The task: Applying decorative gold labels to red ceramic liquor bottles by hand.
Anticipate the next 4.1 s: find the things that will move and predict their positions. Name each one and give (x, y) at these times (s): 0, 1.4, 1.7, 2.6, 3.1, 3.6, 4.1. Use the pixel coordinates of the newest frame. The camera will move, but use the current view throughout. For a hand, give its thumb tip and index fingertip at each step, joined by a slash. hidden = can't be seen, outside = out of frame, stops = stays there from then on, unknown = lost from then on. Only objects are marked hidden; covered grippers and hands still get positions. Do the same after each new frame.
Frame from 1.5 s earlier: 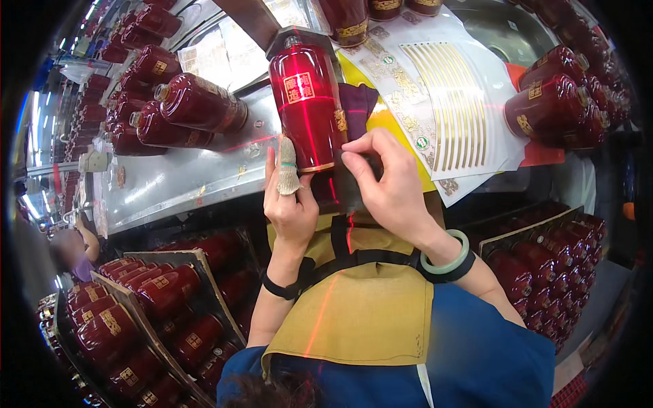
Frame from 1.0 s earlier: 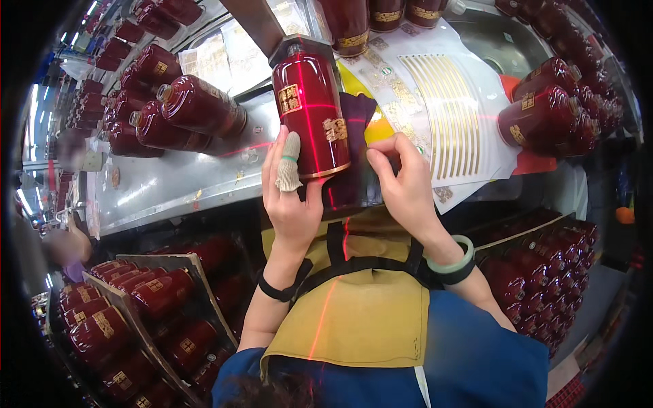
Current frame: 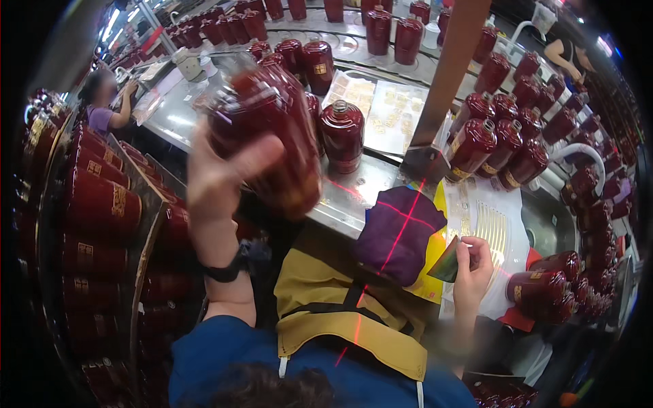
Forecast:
red ceramic liquor bottle: hidden hidden hidden (210, 12) (412, 227) (417, 205) (407, 204)
small dark scraper card: (446, 262) (432, 261) (421, 259) hidden hidden hidden hidden
left hand: (279, 146)/(266, 97) (304, 28)/(293, 26) (264, 73)/(260, 70) outside/(169, 6) (413, 168)/(427, 184) (416, 155)/(422, 172) (388, 193)/(392, 181)
right hand: (460, 245)/(460, 244) (438, 247)/(440, 243) (429, 242)/(431, 237) (414, 245)/(412, 241) (383, 280)/(441, 222) (399, 254)/(443, 204) (504, 231)/(515, 236)

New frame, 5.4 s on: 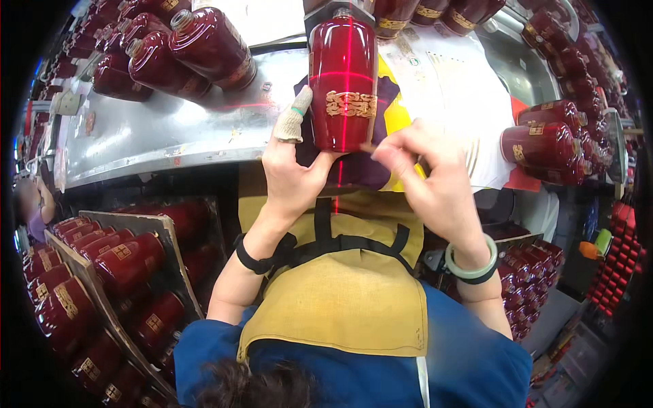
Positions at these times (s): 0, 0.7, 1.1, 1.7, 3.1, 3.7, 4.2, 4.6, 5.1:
thin gold label strip: (367, 148) (347, 149) (349, 149) (349, 150) (350, 148) (353, 149) (356, 149) (361, 148) (355, 149)
right hand: (382, 154)/(388, 153) (364, 147)/(376, 150) (365, 145)/(377, 150) (364, 146)/(376, 150) (360, 146)/(374, 151) (377, 150)/(386, 152) stops

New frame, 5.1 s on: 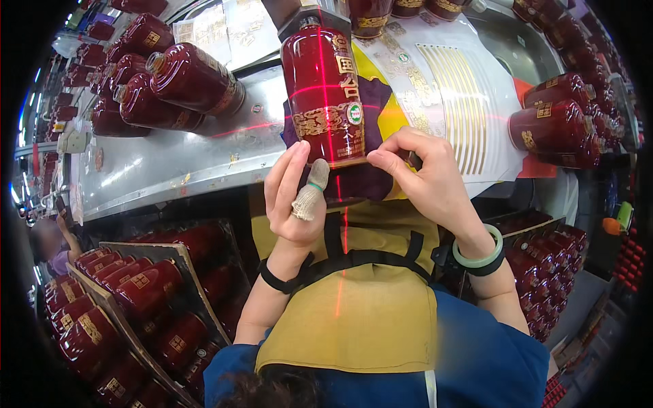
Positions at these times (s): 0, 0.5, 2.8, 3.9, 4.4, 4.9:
small dark scraper card: (413, 161) (409, 162) (410, 160) (403, 160) (401, 160) (395, 158)
thin gold label strip: (349, 163) (342, 165) (344, 163) (339, 165) (342, 164) (335, 166)
right hand: (373, 157)/(385, 158) (365, 161)/(377, 159) (367, 158)/(380, 156) (360, 159)/(374, 157) (359, 159)/(373, 158) (353, 157)/(367, 163)

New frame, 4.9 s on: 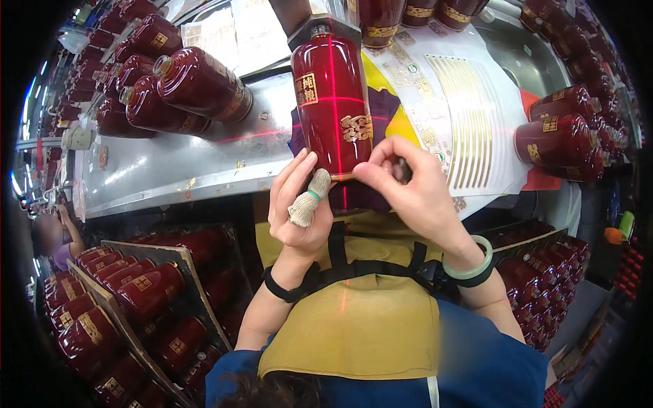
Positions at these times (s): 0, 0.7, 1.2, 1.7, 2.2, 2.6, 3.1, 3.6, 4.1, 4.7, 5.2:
small dark scraper card: (402, 170) (402, 167) (402, 167) (408, 170) (374, 190) (376, 189) (376, 190) (371, 186) (391, 182) (384, 180) (407, 175)
left hand: (327, 173)/(316, 162) (323, 176)/(314, 159) (324, 176)/(313, 159) (349, 181)/(315, 162) (333, 170)/(321, 136) (326, 172)/(309, 131) (342, 171)/(350, 151) (325, 167)/(320, 155) (324, 170)/(306, 140) (336, 174)/(297, 131) (341, 68)/(336, 82)
right hand: (361, 168)/(374, 174) (357, 172)/(371, 170) (360, 173)/(369, 170) (405, 145)/(397, 134) (377, 167)/(377, 158) (379, 164)/(382, 158) (376, 162)/(379, 156) (375, 162)/(378, 156) (391, 153)/(395, 150) (386, 157)/(393, 155) (414, 146)/(416, 146)

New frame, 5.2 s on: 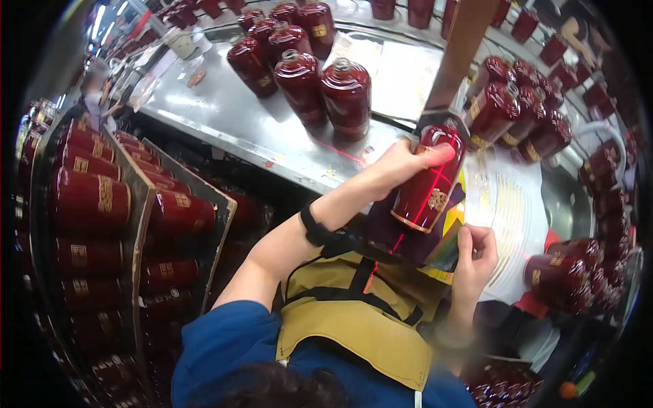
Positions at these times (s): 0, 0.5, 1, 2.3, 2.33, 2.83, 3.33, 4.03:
red ceramic liquor bottle: (428, 178) (267, 131) (265, 87) stops
red ceramic liquor bottle: (252, 20) (252, 20) (252, 20) (249, 38) (246, 36) outside (426, 200) (419, 176)
small dark scraper card: (447, 248) (465, 243) (451, 237) hidden hidden hidden hidden hidden
thin gold label strip: (410, 223) (303, 181) hidden hidden hidden hidden hidden hidden
left hand: (449, 154)/(435, 159) (286, 125)/(267, 113) (283, 79)/(257, 73) (257, 23)/(237, 25) (252, 19)/(232, 21) outside (436, 154)/(436, 160) (411, 166)/(410, 151)
right hand: (462, 231)/(463, 232) (480, 225)/(480, 227) (464, 219)/(465, 222) (459, 192)/(452, 190) (461, 194)/(454, 191) (417, 215)/(436, 195) (398, 256)/(459, 188) (480, 216)/(488, 206)

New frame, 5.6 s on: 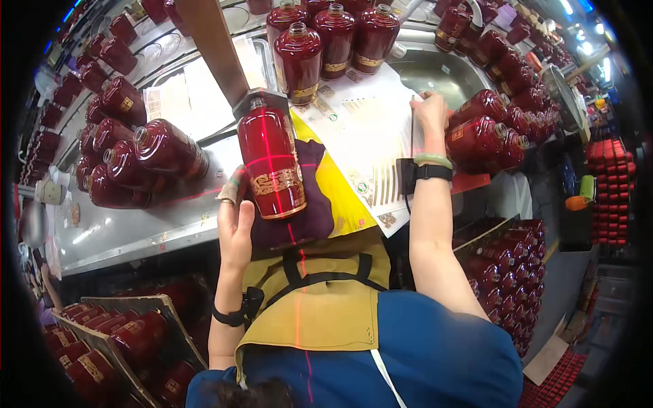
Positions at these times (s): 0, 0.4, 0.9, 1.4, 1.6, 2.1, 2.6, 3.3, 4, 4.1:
small dark scraper card: hidden hidden (368, 182) (372, 180) (376, 181) (375, 188) (370, 185) (346, 187) hidden hidden
thin gold label strip: hidden (430, 89) (330, 181) (338, 178) (342, 177) (338, 180) (338, 176) hidden hidden hidden
left hand: (247, 199)/(239, 170) (289, 226)/(245, 173) (289, 210)/(248, 167) (293, 217)/(237, 164) (259, 127)/(267, 130) (258, 113)/(279, 123) (248, 115)/(264, 123) (295, 207)/(247, 159) (290, 204)/(249, 164) (292, 205)/(251, 164)
right hand: (411, 101)/(420, 95) (425, 90)/(425, 92) (342, 176)/(333, 165) (346, 181)/(348, 172) (350, 180)/(351, 177) (347, 183)/(348, 181) (346, 181)/(346, 175) (351, 190)/(346, 164) (310, 203)/(294, 184) (307, 242)/(292, 233)

